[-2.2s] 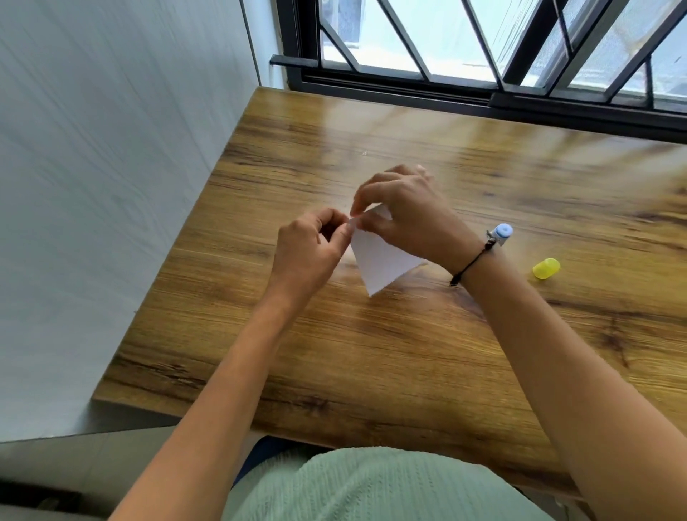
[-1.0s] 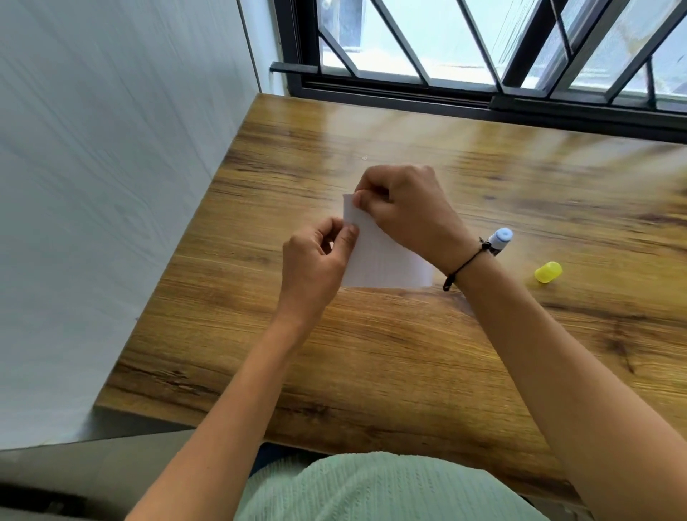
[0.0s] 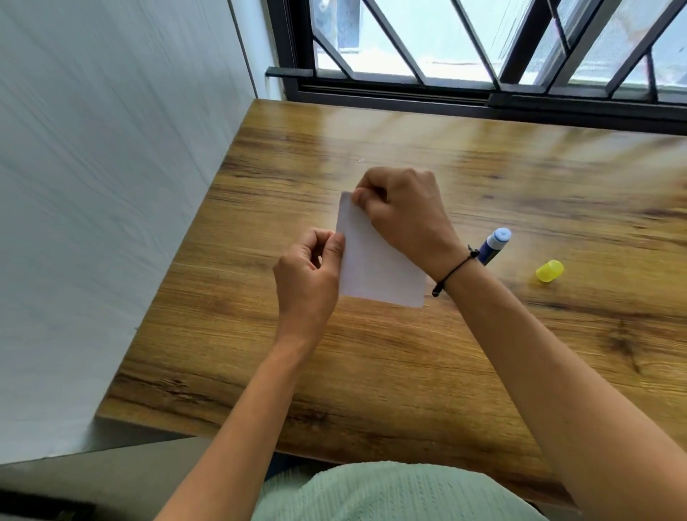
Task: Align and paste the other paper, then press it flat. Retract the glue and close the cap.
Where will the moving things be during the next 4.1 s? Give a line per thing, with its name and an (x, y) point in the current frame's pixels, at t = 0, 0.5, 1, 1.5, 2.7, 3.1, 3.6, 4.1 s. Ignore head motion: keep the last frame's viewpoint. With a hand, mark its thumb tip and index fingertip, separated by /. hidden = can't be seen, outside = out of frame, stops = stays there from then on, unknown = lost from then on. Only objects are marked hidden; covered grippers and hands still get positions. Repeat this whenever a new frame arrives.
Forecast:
white square of pasted paper: (381, 251) (382, 264) (396, 240) (380, 264) (386, 305) stops
blue glue stick: (491, 249) (491, 249) (491, 249) (491, 249) (491, 249) (491, 249) (498, 249) (475, 227)
left hand: (341, 231)/(346, 247) (336, 237)/(340, 255) (347, 237)/(349, 253) (328, 262)/(334, 274) (351, 309)/(358, 272) (364, 289)/(363, 271) (503, 258)/(490, 224) (473, 232)/(480, 232)
right hand: (360, 185)/(356, 196) (372, 200)/(365, 181) (378, 187)/(379, 198) (387, 197)/(393, 204) (362, 309)/(366, 269) (432, 305)/(433, 289) (493, 269)/(494, 245) (482, 250)/(440, 282)

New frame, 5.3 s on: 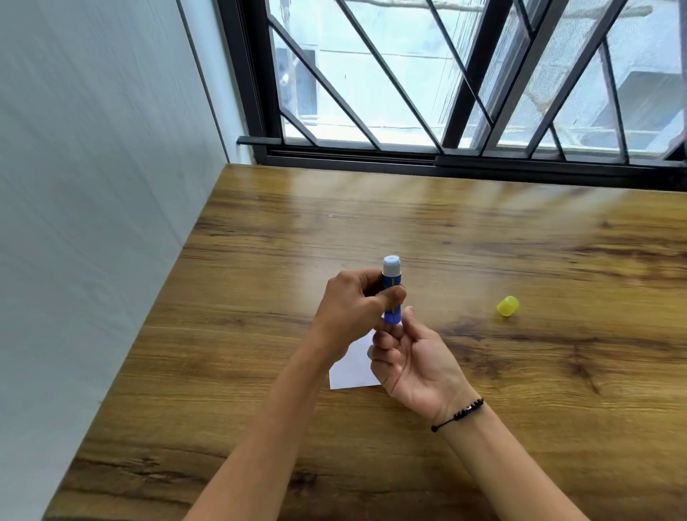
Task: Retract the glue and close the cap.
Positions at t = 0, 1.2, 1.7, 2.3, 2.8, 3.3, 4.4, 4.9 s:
blue glue stick: (392, 290) (396, 294) (404, 292) (410, 290) stops
left hand: (400, 290)/(403, 290) (405, 292)/(408, 291) (412, 289)/(415, 289) (418, 287)/(422, 285) (418, 286)/(420, 283) (419, 289)/(419, 285) stops
right hand: (402, 301)/(378, 323) (396, 317)/(383, 306) (404, 307)/(389, 304) (409, 308)/(389, 311) (416, 302)/(390, 308) (415, 304)/(389, 311) (410, 304)/(387, 311) (418, 300)/(386, 305)

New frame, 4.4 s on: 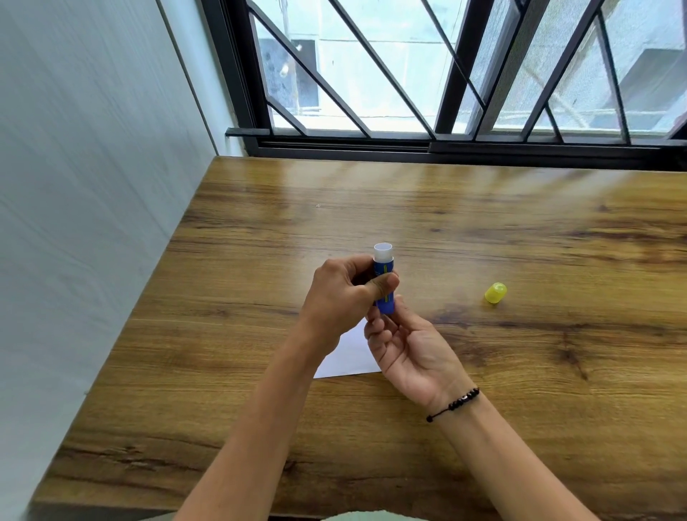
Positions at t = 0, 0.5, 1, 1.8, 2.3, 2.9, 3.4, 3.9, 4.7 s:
right hand: (391, 291)/(366, 299) (398, 287)/(366, 293) (396, 291)/(370, 293) (395, 295)/(379, 292) (393, 293)/(377, 293) (393, 297)/(372, 298) (405, 291)/(378, 299) (405, 288)/(372, 293) (385, 291)/(366, 290)

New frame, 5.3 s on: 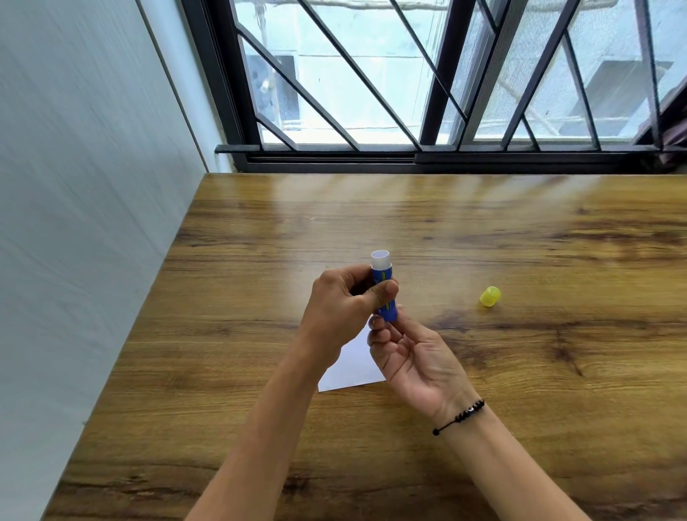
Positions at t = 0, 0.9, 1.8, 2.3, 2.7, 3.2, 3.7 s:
blue glue stick: (383, 286) (382, 286) (395, 290) (394, 287) (400, 286) (412, 282) (427, 282)
yellow glue cap: (489, 297) (489, 297) (483, 290) (480, 287) (444, 265) (441, 270) (448, 263)
left hand: (396, 285)/(397, 282) (392, 281)/(396, 283) (411, 288)/(404, 302) (411, 287)/(409, 300) (418, 287)/(418, 292) (425, 283)/(427, 301) (440, 286)/(436, 280)
right hand: (390, 305)/(369, 308) (391, 299)/(369, 306) (494, 291)/(477, 282) (476, 283)/(466, 279) (438, 274)/(428, 255) (430, 267)/(428, 263) (429, 266)/(443, 261)

